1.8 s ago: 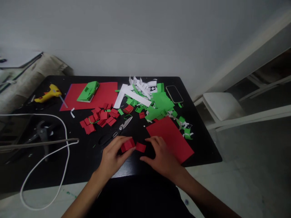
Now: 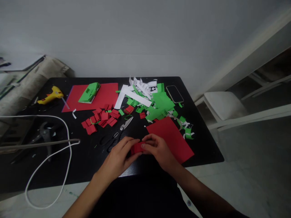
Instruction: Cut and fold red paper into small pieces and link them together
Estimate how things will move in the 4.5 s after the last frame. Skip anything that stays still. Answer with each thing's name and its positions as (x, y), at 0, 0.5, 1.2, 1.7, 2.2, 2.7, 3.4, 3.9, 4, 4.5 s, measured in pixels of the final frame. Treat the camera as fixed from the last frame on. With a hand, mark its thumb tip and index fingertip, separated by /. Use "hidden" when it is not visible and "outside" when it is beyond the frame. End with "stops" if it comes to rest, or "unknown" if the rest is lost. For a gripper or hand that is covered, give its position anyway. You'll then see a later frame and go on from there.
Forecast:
folded red paper strip: (136, 148) (137, 149) (134, 145) (129, 145) (127, 145) (126, 144) (132, 144) (133, 146) stops
small folded red paper piece: (142, 115) (142, 115) (142, 115) (142, 116) (142, 119) (135, 136) (136, 141) (139, 141) stops
left hand: (139, 153)/(141, 142) (140, 155)/(140, 145) (134, 145)/(134, 144) (127, 145)/(128, 143) (125, 145)/(126, 143) (125, 143)/(126, 141) (132, 145)/(131, 142) (131, 147)/(133, 143) (132, 148)/(134, 142) (137, 150)/(136, 143)
right hand: (140, 145)/(143, 140) (140, 147)/(141, 143) (140, 144)/(137, 143) (142, 119)/(144, 116) (140, 121)/(142, 120) (140, 135)/(134, 132) (136, 146)/(137, 146) (137, 143)/(137, 135) (137, 142)/(137, 137) (136, 142)/(136, 140)

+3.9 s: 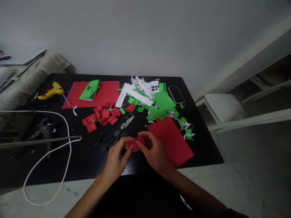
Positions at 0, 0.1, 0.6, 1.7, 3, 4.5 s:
folded red paper strip: (133, 145) (134, 145) (133, 146) (135, 144) (133, 144) (128, 141)
small folded red paper piece: (140, 140) (141, 140) (142, 142) (142, 142) (138, 141) (133, 135)
left hand: (132, 146)/(134, 142) (133, 147)/(135, 141) (138, 149)/(137, 142) (134, 148)/(137, 140) (135, 148)/(135, 141) (130, 142)/(132, 141)
right hand: (137, 142)/(138, 135) (137, 141)/(137, 136) (137, 141)/(136, 139) (137, 143)/(137, 139) (134, 143)/(136, 139) (131, 139)/(131, 136)

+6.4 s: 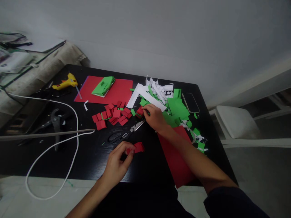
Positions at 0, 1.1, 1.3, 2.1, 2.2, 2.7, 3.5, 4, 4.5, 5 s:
folded red paper strip: (136, 148) (139, 146) (137, 145) (140, 149) (140, 151) (142, 149) (141, 147) (143, 148) (146, 150) (146, 150)
folded red paper piece: (140, 111) (147, 146) (147, 147) hidden hidden hidden hidden hidden hidden hidden
left hand: (133, 150)/(135, 151) (138, 143)/(135, 139) (136, 143)/(132, 139) (141, 148)/(133, 145) (141, 150)/(133, 146) (141, 149)/(137, 144) (141, 143)/(138, 140) (146, 149)/(145, 146) (148, 159)/(149, 149) (145, 157)/(148, 148)
right hand: (144, 109)/(141, 110) (149, 144)/(146, 140) (149, 144)/(147, 140) (150, 144)/(148, 139) (150, 144)/(148, 140) (151, 143)/(151, 138) (146, 150)/(150, 141) (147, 155)/(152, 143) (150, 149)/(151, 137) (151, 144)/(152, 144)

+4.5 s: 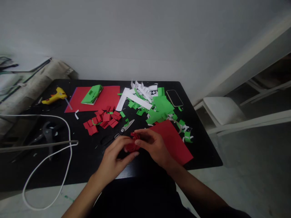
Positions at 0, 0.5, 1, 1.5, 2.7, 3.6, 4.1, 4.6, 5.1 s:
left hand: (137, 152)/(136, 143) (133, 151)/(135, 143) (130, 146)/(132, 143) (134, 154)/(132, 143) (134, 159)/(131, 149) (133, 160)/(132, 145) (132, 159)/(131, 146) (132, 158)/(130, 149) (132, 157)/(130, 150)
right hand: (135, 142)/(136, 132) (135, 138)/(138, 139) (131, 145)/(137, 137) (134, 144)/(136, 135) (134, 146)/(135, 140) (131, 148)/(134, 144) (131, 151)/(134, 145) (130, 151)/(134, 147) (129, 151)/(134, 147)

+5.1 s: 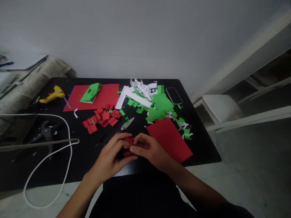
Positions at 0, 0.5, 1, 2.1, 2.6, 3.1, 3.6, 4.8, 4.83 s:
left hand: (132, 154)/(131, 147) (131, 152)/(131, 148) (132, 153)/(129, 149) (122, 145)/(121, 143) (123, 144)/(120, 143) (124, 144)/(121, 145) (130, 159)/(129, 156) (131, 164)/(124, 158) (130, 163)/(124, 157)

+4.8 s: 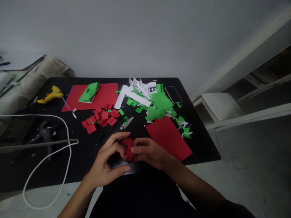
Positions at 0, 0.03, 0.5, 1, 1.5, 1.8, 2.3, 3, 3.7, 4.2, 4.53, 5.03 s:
folded red paper strip: (128, 150) (128, 149) (129, 147) (128, 147) (126, 150) (127, 150) (130, 151) (135, 152) (138, 146) (138, 122) (137, 113) (137, 114)
left hand: (130, 164)/(124, 158) (129, 163)/(123, 157) (136, 159)/(129, 134) (135, 155)/(129, 135) (133, 151)/(130, 136) (132, 151)/(131, 138) (136, 155)/(136, 144) (138, 155)/(139, 155) (141, 147)/(138, 138) (137, 124)/(135, 127) (136, 114)/(134, 115) (137, 127)/(133, 119)
right hand: (132, 150)/(133, 149) (132, 150)/(133, 149) (130, 148)/(133, 145) (130, 146)/(133, 145) (129, 148)/(132, 146) (127, 151)/(133, 147) (132, 154)/(136, 146) (140, 159)/(140, 147) (141, 144)/(140, 146) (150, 134)/(148, 132) (169, 134)/(165, 133) (154, 153)/(163, 127)

